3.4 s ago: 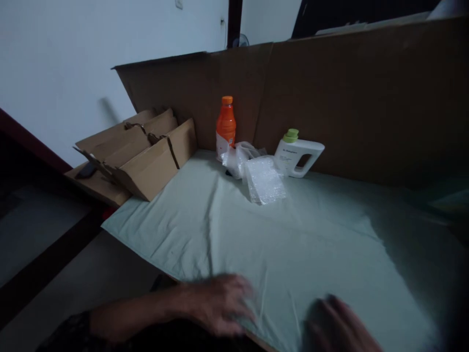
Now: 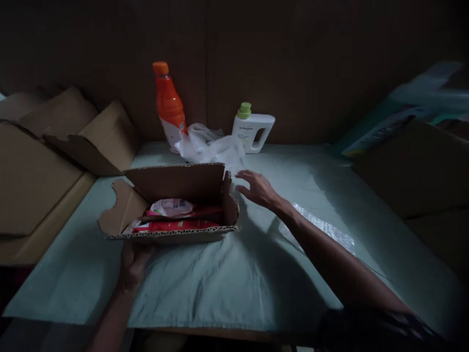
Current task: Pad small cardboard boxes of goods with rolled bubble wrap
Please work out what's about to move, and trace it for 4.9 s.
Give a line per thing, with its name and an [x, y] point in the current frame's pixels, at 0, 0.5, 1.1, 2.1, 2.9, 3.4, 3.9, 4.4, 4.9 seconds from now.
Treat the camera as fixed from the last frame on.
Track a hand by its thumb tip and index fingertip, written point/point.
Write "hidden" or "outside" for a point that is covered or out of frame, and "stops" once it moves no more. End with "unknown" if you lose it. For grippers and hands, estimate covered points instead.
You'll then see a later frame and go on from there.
small cardboard box with red packets: [174, 205] [203, 202] [233, 164] stops
long bubble wrap strip: [321, 230] [321, 230] [321, 230] [255, 280] [238, 282] [239, 325] [235, 293] [237, 285] [236, 278]
left hand: [154, 243]/[145, 225] [182, 237]/[174, 216] [200, 211]/[189, 191] [238, 285]/[233, 265] outside/[217, 346] outside/[230, 351] outside outside [229, 342]/[239, 336]
right hand: [238, 188]/[234, 178] [234, 225]/[233, 205] [283, 199]/[277, 189] [294, 266]/[276, 223] [237, 267]/[230, 247] [267, 304]/[246, 282] [262, 351]/[251, 319] [255, 311]/[254, 277] [255, 349]/[252, 316]

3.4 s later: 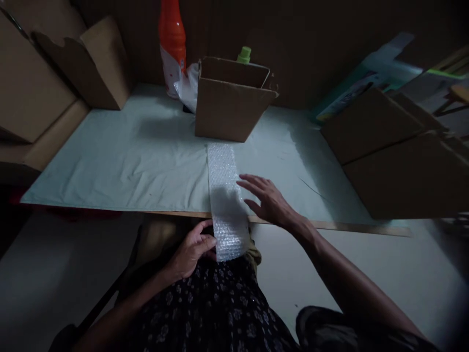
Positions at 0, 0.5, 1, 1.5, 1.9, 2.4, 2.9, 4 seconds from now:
long bubble wrap strip: [226, 201] [225, 190] [227, 184] [227, 180] [226, 184] [227, 181] [227, 185] [230, 207]
left hand: [220, 238]/[217, 224] [208, 230]/[207, 223] [220, 221]/[226, 213] [218, 215]/[225, 212] [217, 204]/[220, 203] [217, 202]/[221, 195] [219, 198]/[222, 188] [239, 213]/[237, 207]
right hand: [245, 198]/[233, 183] [239, 217]/[234, 201] [236, 204]/[239, 184] [234, 219]/[235, 202] [239, 207]/[237, 196] [235, 203]/[230, 197] [233, 201]/[228, 193] [230, 204]/[231, 204]

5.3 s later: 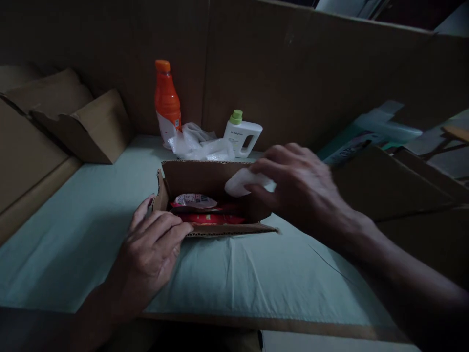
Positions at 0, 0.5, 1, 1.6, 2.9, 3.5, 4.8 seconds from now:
small cardboard box with red packets: [213, 200] [207, 195] [206, 202] [287, 218] [367, 189] [373, 190] [357, 184]
long bubble wrap strip: [245, 182] [234, 190] [226, 196] [226, 196] hidden hidden hidden
left hand: [173, 233]/[193, 232] [175, 229]/[195, 228] [172, 234]/[161, 208] [255, 234]/[244, 211] [276, 227]/[283, 215] [277, 227]/[282, 221] [216, 193]/[224, 189]
right hand: [246, 182]/[250, 181] [219, 195]/[224, 199] [255, 228]/[256, 205] [308, 259]/[311, 252] [346, 211]/[405, 208] [348, 211]/[403, 211] [262, 198]/[257, 191]

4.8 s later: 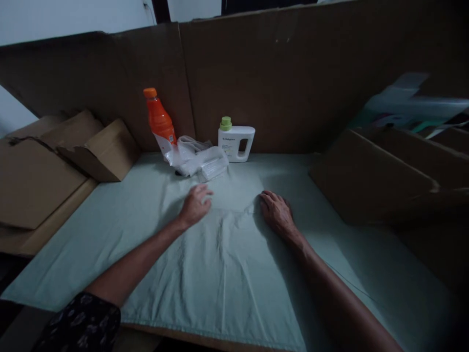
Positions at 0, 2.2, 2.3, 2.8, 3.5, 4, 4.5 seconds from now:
small cardboard box with snack bag: [104, 152] [104, 152] [99, 148] [100, 157] [8, 232] [60, 221] [97, 191]
left hand: [207, 201]/[215, 196] [127, 191]/[122, 187] [108, 164]/[97, 155] [85, 157]/[76, 158] [15, 280]/[16, 276] [30, 279]/outside [95, 220]/[91, 217]
right hand: [262, 202]/[256, 196] [261, 201]/[258, 199] [261, 201]/[258, 198] [262, 200]/[259, 199] [256, 195]/[256, 195] [134, 229]/[137, 205] [144, 216]/[144, 196]

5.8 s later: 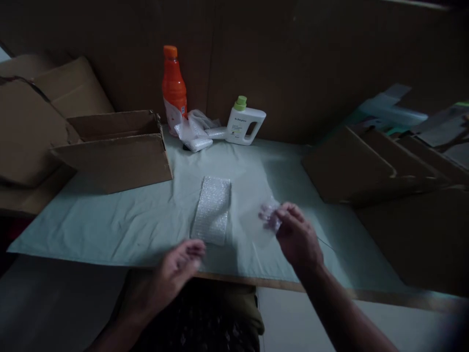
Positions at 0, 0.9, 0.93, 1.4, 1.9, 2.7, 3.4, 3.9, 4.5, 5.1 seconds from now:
bubble wrap sheet: [213, 209] [211, 213] [211, 215] [334, 206] [239, 198] [219, 215] [219, 212] [219, 218] [222, 204] [222, 211]
bubble wrap sheet: [265, 220] [176, 273] [173, 271] [215, 237] [213, 253] [212, 259] [212, 255] [215, 243] [220, 215] [220, 219]
left hand: [194, 254]/[197, 244] [166, 270]/[156, 235] [162, 270]/[152, 235] [203, 233]/[197, 196] [204, 257]/[203, 240] [205, 258]/[205, 248] [206, 258]/[204, 247] [200, 245]/[204, 238] [206, 238]/[216, 228] [206, 235]/[217, 233]
right hand: [276, 207]/[281, 209] [218, 190]/[221, 182] [215, 190]/[217, 183] [339, 192]/[352, 188] [238, 180]/[248, 178] [225, 192]/[229, 185] [227, 188]/[226, 179] [238, 284]/[229, 227] [229, 225]/[231, 204] [226, 240]/[219, 234]

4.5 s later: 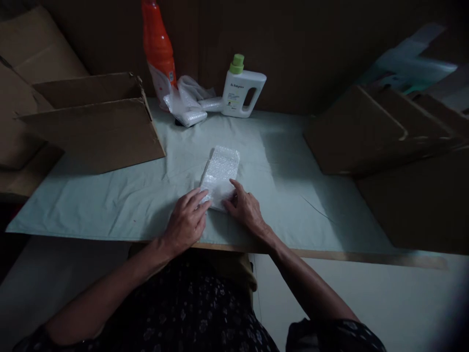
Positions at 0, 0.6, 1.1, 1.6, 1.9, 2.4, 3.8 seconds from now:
small cardboard box with snack bag: [97, 124] [97, 124] [97, 124] [97, 124] [97, 124] [97, 124] [135, 180]
bubble wrap sheet: [219, 179] [220, 187] [216, 194] [214, 195] [202, 207] [202, 228] [110, 144]
bubble wrap sheet: [218, 191] [219, 194] [215, 200] [214, 198] [202, 207] [202, 228] [110, 144]
left hand: [202, 212]/[213, 202] [203, 209]/[214, 207] [206, 213]/[211, 207] [205, 203]/[204, 192] [208, 220]/[212, 207] [213, 235]/[215, 225] [102, 205]/[117, 201]
right hand: [226, 200]/[228, 180] [223, 213]/[217, 208] [223, 224]/[216, 217] [219, 216]/[214, 207] [212, 217]/[209, 210] [199, 230]/[195, 221] [129, 139]/[117, 134]

